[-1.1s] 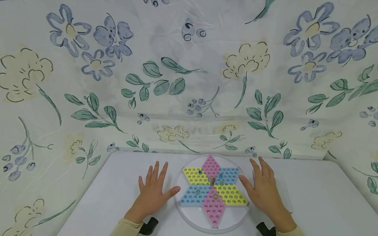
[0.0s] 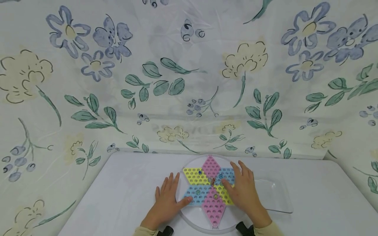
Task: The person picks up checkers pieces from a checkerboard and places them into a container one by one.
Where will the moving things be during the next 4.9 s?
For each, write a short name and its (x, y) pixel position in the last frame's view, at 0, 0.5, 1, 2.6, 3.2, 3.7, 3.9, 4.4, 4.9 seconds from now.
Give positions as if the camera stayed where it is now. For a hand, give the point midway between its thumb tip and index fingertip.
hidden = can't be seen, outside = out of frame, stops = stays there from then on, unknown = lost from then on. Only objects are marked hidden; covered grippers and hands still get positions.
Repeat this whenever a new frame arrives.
green glass marble: (222, 183) (222, 183) (222, 183) (223, 182) (225, 178) (227, 175) (230, 174) (239, 170) (248, 169)
right hand: (217, 170) (212, 173) (210, 179) (211, 181) (213, 178) (216, 175) (219, 173) (228, 170) (237, 169)

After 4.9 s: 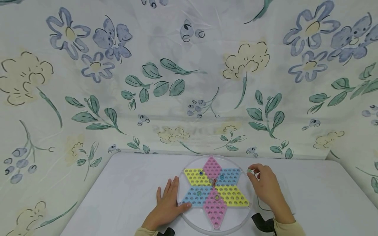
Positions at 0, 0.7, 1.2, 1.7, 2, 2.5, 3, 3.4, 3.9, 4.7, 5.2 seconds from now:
green glass marble: (249, 171) (257, 171) (258, 176) hidden hidden hidden (274, 186) stops
right hand: (238, 171) (246, 171) (247, 174) (246, 177) (247, 176) (244, 172) (233, 174) (226, 176) (217, 182) (205, 192) (204, 195)

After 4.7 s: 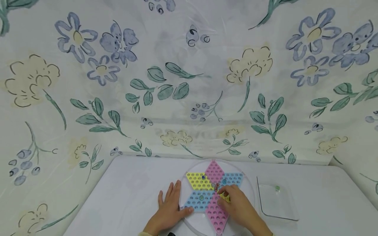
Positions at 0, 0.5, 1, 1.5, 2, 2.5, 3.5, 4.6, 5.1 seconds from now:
yellow glass marble: (219, 201) (219, 200) (219, 201) (220, 201) (221, 198) (226, 193) (242, 183) (257, 178) (261, 178)
right hand: (208, 196) (207, 199) (207, 202) (208, 201) (209, 198) (214, 193) (230, 182) (246, 177) (249, 177)

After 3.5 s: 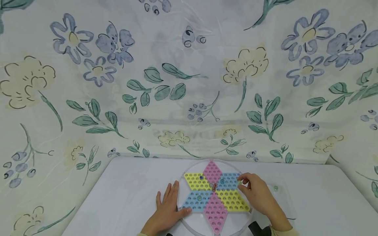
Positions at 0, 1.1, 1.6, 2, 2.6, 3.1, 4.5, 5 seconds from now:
yellow glass marble: (240, 183) (255, 178) (258, 178) (258, 179) hidden hidden (276, 192) (276, 192)
right hand: (228, 182) (243, 177) (246, 177) (247, 178) (246, 177) (238, 177) (208, 183) (199, 187)

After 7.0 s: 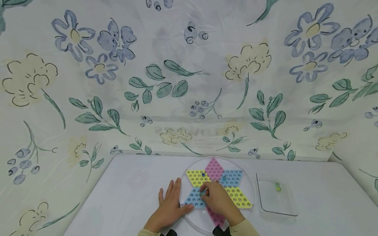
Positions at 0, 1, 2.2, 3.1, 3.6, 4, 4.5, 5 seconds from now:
teal glass marble: (203, 194) (204, 192) (219, 187) (234, 186) (241, 183) (247, 181) (253, 179) (258, 178)
right hand: (191, 194) (193, 192) (208, 188) (222, 185) (229, 182) (235, 181) (242, 179) (246, 178)

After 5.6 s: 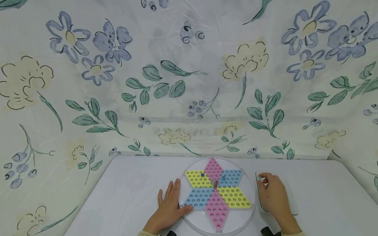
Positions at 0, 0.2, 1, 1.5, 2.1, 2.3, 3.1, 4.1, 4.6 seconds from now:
right hand: (249, 177) (249, 178) (249, 177) (238, 177) (227, 174) (224, 173) (215, 171) (213, 176) (214, 177)

